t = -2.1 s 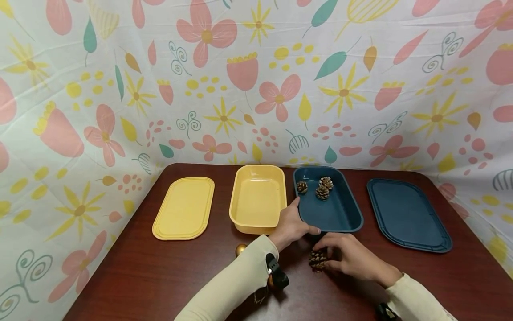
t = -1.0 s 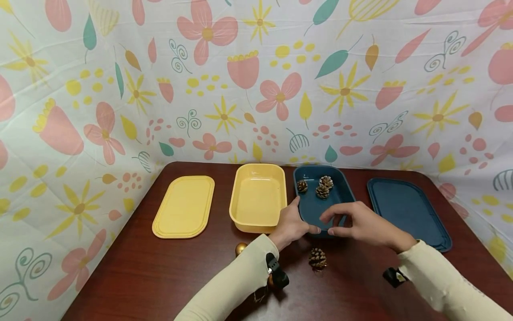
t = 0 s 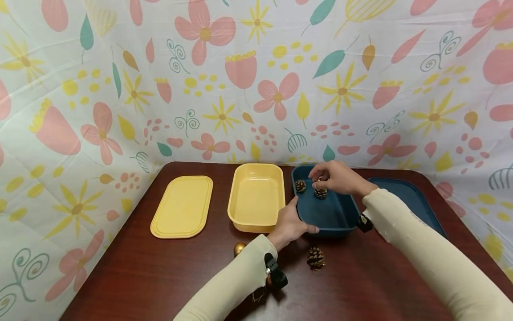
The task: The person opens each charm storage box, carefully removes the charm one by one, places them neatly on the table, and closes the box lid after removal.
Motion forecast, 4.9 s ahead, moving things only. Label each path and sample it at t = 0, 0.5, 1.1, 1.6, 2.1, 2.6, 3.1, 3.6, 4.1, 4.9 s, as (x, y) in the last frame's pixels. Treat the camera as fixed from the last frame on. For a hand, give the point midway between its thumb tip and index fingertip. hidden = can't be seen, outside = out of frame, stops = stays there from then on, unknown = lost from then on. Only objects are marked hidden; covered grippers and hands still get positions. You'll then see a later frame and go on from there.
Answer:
right hand: (320, 183) (315, 175) (311, 177) (310, 181) stops

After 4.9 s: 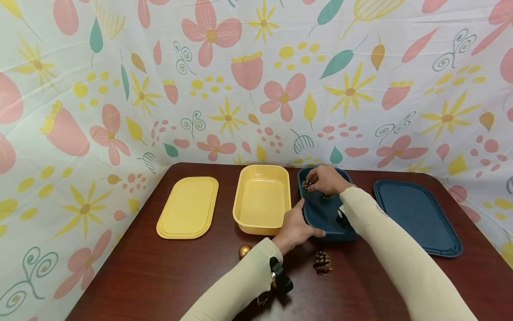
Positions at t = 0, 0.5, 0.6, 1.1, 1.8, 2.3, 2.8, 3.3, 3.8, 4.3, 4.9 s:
brown pine cone: (307, 185) (310, 184) (311, 185) (313, 185) (322, 192) (325, 195) (328, 197) (329, 201) (336, 207) (338, 212) (342, 222)
right hand: (315, 186) (318, 185) (319, 185) (322, 186) (331, 191) (335, 195) (338, 199) (339, 203) (344, 208) (348, 214) (350, 224)

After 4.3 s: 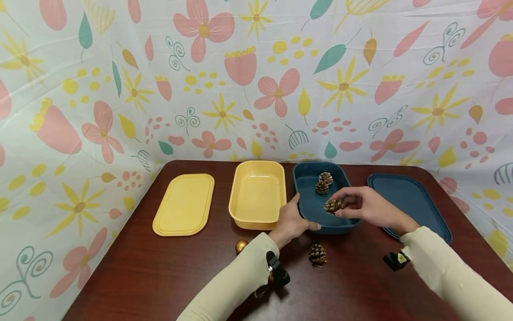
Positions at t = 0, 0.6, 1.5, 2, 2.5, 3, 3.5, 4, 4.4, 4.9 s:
brown pine cone: (333, 206) (337, 216) (337, 240) (338, 247) (338, 245) (338, 245) (338, 247) (338, 252) stops
right hand: (342, 208) (344, 217) (344, 239) (344, 245) (342, 244) (343, 244) (343, 245) (346, 245) (345, 244) (344, 231)

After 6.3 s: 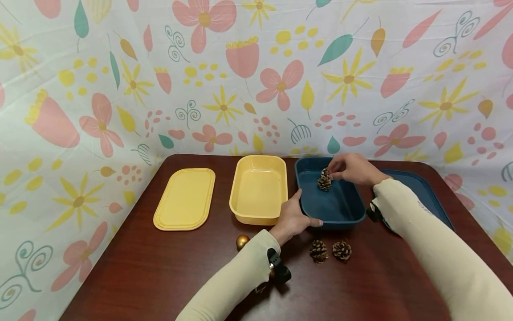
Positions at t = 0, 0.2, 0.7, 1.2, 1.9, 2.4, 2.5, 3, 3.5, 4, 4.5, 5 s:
brown pine cone: (324, 184) (324, 184) (324, 184) (324, 184) (323, 184) (323, 182) (324, 181) (323, 182) (323, 185) (325, 190) (329, 201) (332, 220)
right hand: (337, 174) (334, 173) (332, 176) (332, 177) (329, 184) (330, 183) (329, 182) (329, 184) (329, 184) (332, 188) (336, 198) (341, 214)

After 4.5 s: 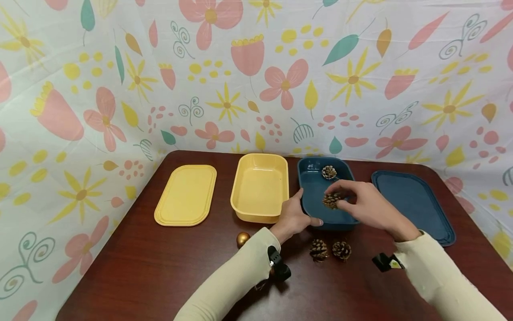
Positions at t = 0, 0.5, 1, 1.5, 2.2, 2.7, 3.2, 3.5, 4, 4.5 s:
brown pine cone: (332, 201) (335, 219) (338, 241) (336, 255) (338, 318) stops
right hand: (338, 198) (343, 214) (345, 236) (343, 249) (335, 266) (338, 266) (340, 263) (344, 230) (342, 187) (340, 171)

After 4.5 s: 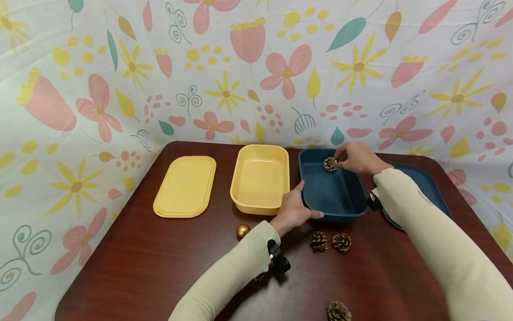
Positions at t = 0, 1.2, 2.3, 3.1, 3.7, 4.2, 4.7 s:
white-tipped pine cone: (330, 164) (328, 163) (328, 164) (331, 161) (330, 167) (340, 184) (352, 209)
right hand: (343, 164) (339, 165) (337, 168) (337, 165) (336, 169) (347, 183) (359, 203)

